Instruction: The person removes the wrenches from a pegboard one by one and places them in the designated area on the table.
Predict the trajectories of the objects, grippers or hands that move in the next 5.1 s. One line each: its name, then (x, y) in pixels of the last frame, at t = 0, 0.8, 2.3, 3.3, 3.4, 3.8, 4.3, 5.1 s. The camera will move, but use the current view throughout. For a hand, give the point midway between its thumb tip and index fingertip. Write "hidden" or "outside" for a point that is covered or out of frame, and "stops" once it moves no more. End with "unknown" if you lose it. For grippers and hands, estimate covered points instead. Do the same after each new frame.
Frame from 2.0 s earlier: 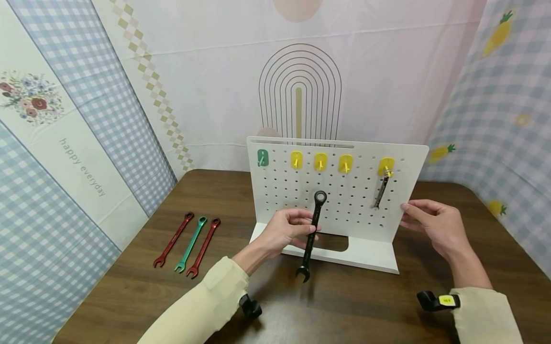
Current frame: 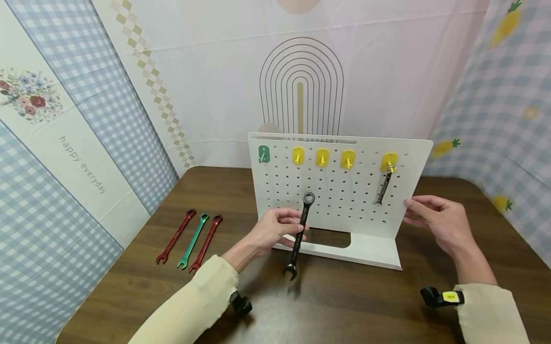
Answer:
black combination wrench: (300, 235) (296, 236) (286, 237) (279, 236) (278, 236) (273, 236) (267, 236) (259, 236)
left hand: (306, 223) (302, 223) (292, 224) (284, 223) (283, 223) (279, 221) (273, 221) (265, 222)

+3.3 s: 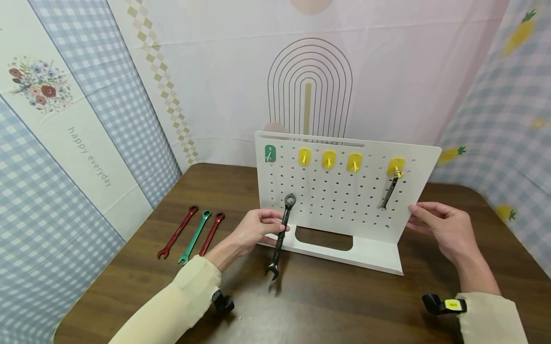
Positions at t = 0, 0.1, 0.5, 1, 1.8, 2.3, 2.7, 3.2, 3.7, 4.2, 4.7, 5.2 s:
black combination wrench: (282, 236) (281, 236) (276, 236) (270, 235) (262, 236) (258, 235) (255, 236) (251, 235) (245, 234) (238, 234) (227, 241) (221, 245)
left hand: (287, 224) (286, 223) (282, 221) (276, 221) (268, 222) (265, 222) (262, 223) (258, 222) (252, 220) (244, 220) (235, 226) (231, 230)

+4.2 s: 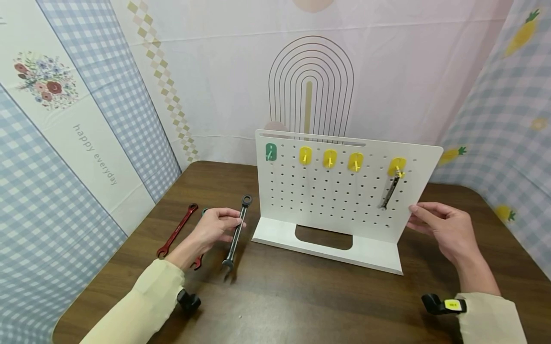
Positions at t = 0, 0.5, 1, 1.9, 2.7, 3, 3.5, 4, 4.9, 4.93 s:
black combination wrench: (238, 232) (227, 239) (221, 243) stops
left hand: (244, 219) (235, 225) (230, 228) (228, 229) (225, 227) (222, 222) (248, 213) (276, 209) (316, 205) (317, 205)

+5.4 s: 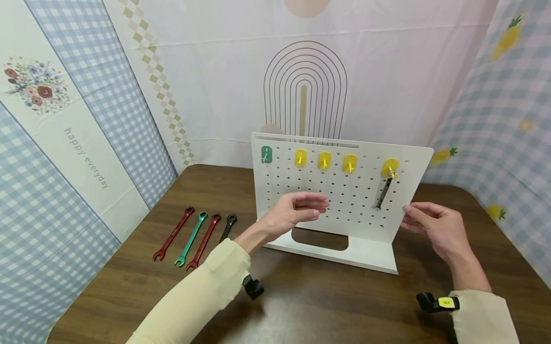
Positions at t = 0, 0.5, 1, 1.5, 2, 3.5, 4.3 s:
small silver wrench: (385, 190) (385, 190) (385, 190) (385, 190) (386, 190) (388, 206) (394, 202)
left hand: (325, 206) (341, 204) (360, 201) (374, 198) (384, 196) (394, 201) (399, 197)

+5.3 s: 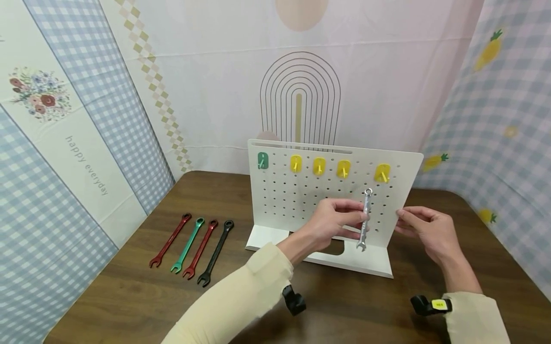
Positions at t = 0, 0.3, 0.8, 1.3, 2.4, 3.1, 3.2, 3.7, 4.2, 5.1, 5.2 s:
small silver wrench: (365, 220) (356, 224) (345, 234) (340, 233) (322, 235) (302, 231) (298, 229) (279, 228) (269, 227) (263, 228) (262, 228)
left hand: (370, 214) (361, 218) (350, 227) (345, 226) (327, 229) (306, 224) (302, 223) (283, 221) (273, 221) (267, 222) (265, 222)

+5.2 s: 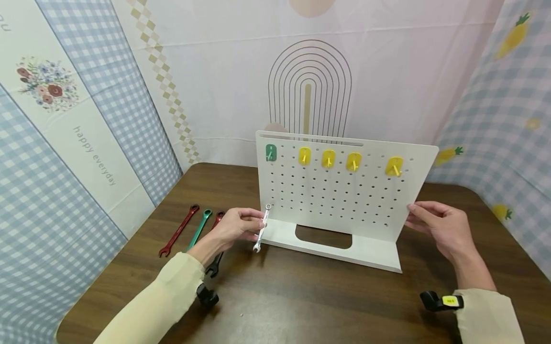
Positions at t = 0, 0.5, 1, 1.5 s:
small silver wrench: (263, 227) (248, 232) (246, 239) (243, 240)
left hand: (267, 221) (253, 226) (250, 231) (247, 234)

